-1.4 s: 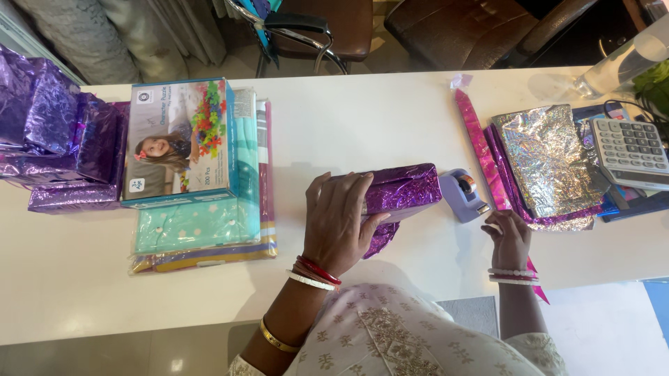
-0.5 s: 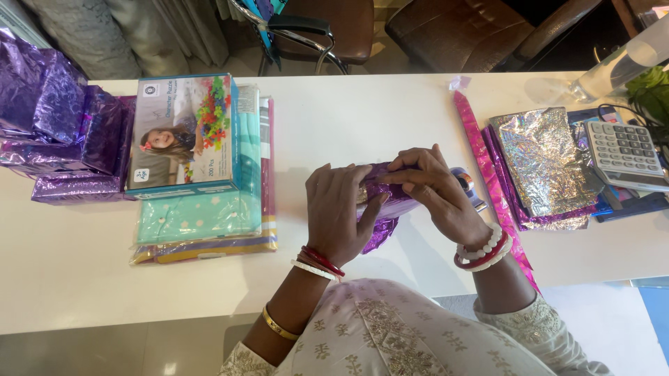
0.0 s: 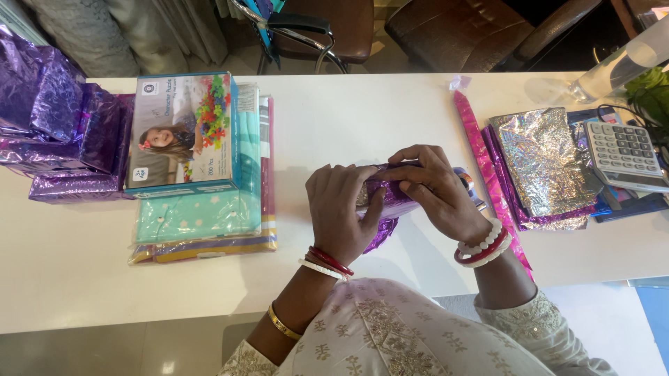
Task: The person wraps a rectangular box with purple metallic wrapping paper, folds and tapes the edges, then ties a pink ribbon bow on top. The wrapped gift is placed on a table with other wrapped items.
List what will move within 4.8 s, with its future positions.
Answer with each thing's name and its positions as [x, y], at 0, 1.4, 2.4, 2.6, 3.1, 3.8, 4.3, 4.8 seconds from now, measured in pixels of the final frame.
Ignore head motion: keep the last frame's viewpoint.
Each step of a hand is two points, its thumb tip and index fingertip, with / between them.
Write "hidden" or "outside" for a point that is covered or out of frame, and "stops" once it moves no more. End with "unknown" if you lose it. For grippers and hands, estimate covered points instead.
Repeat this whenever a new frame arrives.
left hand: [382, 188]/[374, 169] [380, 196]/[368, 172] [373, 201]/[348, 170] [369, 192]/[347, 166] stops
right hand: [402, 188]/[382, 176] [400, 196]/[380, 171] [477, 198]/[481, 196] [477, 198]/[479, 198] [494, 201]/[489, 206] [493, 210]/[499, 197] [485, 216]/[494, 208] [479, 219]/[489, 212]

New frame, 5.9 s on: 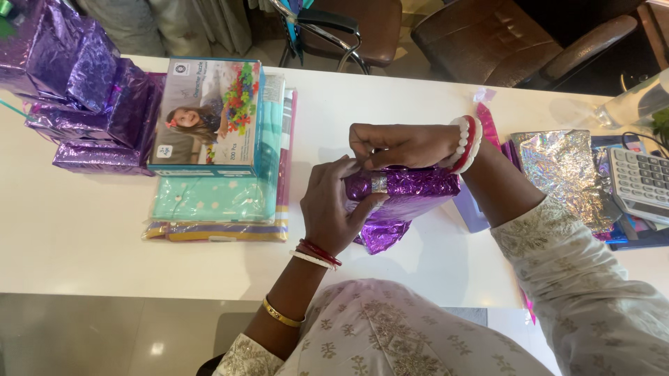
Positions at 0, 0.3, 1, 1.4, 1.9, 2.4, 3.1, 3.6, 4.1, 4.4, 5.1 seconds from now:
box wrapped in purple metallic paper: [397, 197] [398, 196] [398, 198] [398, 198] [399, 188] [376, 180] [406, 180] [406, 187] [415, 199] [407, 199] [401, 202]
left hand: [387, 196]/[353, 159] [388, 195]/[357, 166] [388, 197]/[364, 180] [388, 195]/[363, 183] [374, 187]/[341, 149] [349, 170]/[330, 156] [323, 163]/[351, 140] [395, 235]/[348, 153] [393, 240]/[375, 172] [389, 239]/[367, 166] [383, 230]/[365, 171]
right hand: [365, 165]/[370, 159] [369, 159]/[375, 153] [367, 168]/[377, 154] [369, 170]/[381, 141] [457, 130]/[427, 144] [431, 181]/[398, 178] [519, 170]/[443, 156] [489, 178]/[446, 153] [409, 191]/[404, 157] [405, 168]/[406, 160] [383, 178]/[378, 158]

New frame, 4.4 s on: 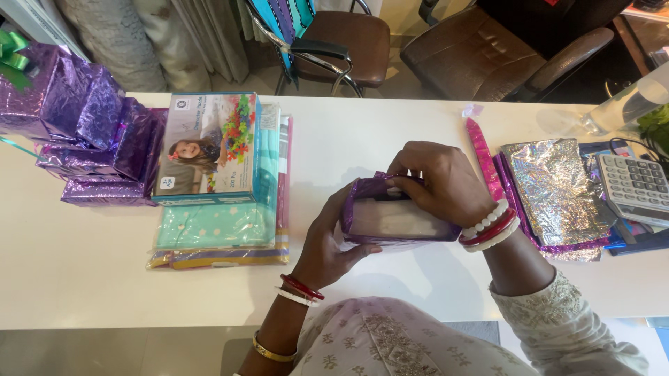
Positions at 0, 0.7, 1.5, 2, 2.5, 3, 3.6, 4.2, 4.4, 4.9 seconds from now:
box wrapped in purple metallic paper: [397, 212] [391, 215] [389, 222] [386, 223] [389, 221] [391, 217] [387, 219] stops
left hand: [382, 252]/[357, 182] [376, 243]/[355, 187] [369, 232]/[373, 213] [364, 218]/[361, 207] [365, 210]/[361, 202] [364, 211]/[362, 209] [367, 212]/[366, 213] [369, 218]/[367, 216] [369, 216]/[369, 211] [358, 207]/[356, 201]
right hand: [393, 183]/[394, 175] [372, 193]/[366, 174] [369, 200]/[372, 193] [384, 230]/[380, 201] [415, 213]/[413, 191] [434, 224]/[446, 202] [428, 219]/[430, 219] [428, 223]/[437, 220] [428, 222]/[432, 215] [425, 211]/[442, 204]

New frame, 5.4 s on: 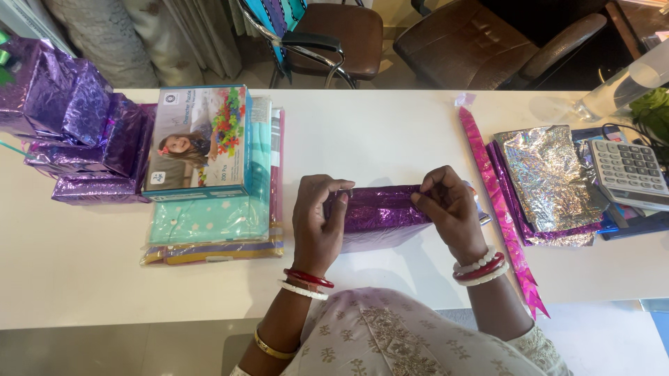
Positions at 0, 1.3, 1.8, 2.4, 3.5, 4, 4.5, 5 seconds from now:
left hand: [344, 195]/[348, 185] [410, 229]/[406, 187] [409, 229]/[407, 188] [408, 231]/[406, 188] [408, 233]/[405, 191] [403, 231]/[403, 190] [400, 229]/[396, 188] [399, 228]/[393, 186]
right hand: [414, 197]/[425, 192] [479, 215]/[483, 212] [487, 209]/[484, 218] [496, 221]/[495, 224] [485, 227]/[481, 232] [483, 229]/[484, 234] [434, 192]/[447, 199] [411, 183]/[429, 185]

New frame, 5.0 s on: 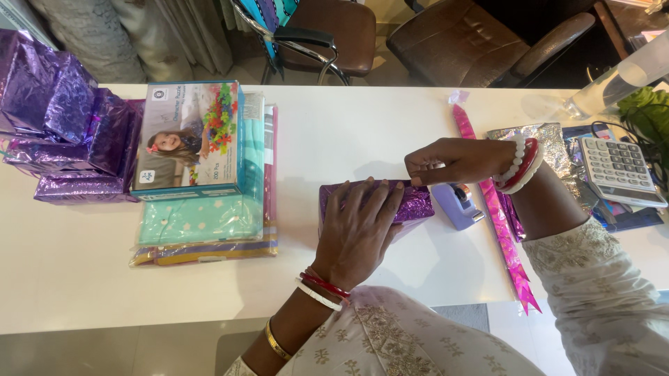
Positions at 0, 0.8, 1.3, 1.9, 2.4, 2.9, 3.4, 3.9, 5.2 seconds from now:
left hand: [401, 227]/[396, 184] [403, 225]/[403, 187] [404, 229]/[393, 182] [393, 224]/[380, 186] [393, 224]/[380, 186] [389, 224]/[373, 193] [370, 207]/[364, 185] [369, 207]/[365, 186] [365, 210]/[361, 184]
right hand: [413, 181]/[431, 183] [414, 188]/[430, 181] [442, 161]/[451, 173] [485, 173]/[480, 170] [457, 224]/[434, 192] [480, 212]/[482, 210] [480, 206]/[479, 210] [491, 216]/[487, 221] [403, 185]/[422, 188]

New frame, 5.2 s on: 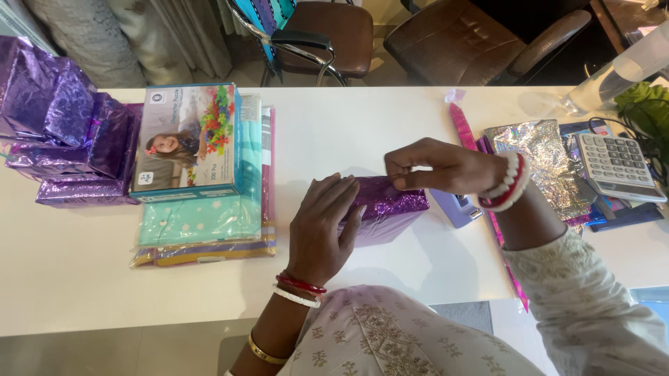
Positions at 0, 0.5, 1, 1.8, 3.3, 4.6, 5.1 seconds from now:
left hand: [360, 209]/[356, 184] [361, 208]/[354, 186] [361, 211]/[356, 187] [336, 202]/[337, 190] [331, 199]/[330, 187] [318, 198]/[314, 184] [320, 202]/[314, 190]
right hand: [397, 184]/[416, 187] [368, 188]/[385, 182] [377, 189]/[394, 165] [471, 191]/[478, 196] [480, 223]/[474, 226] [334, 193]/[349, 188] [338, 201]/[365, 163]

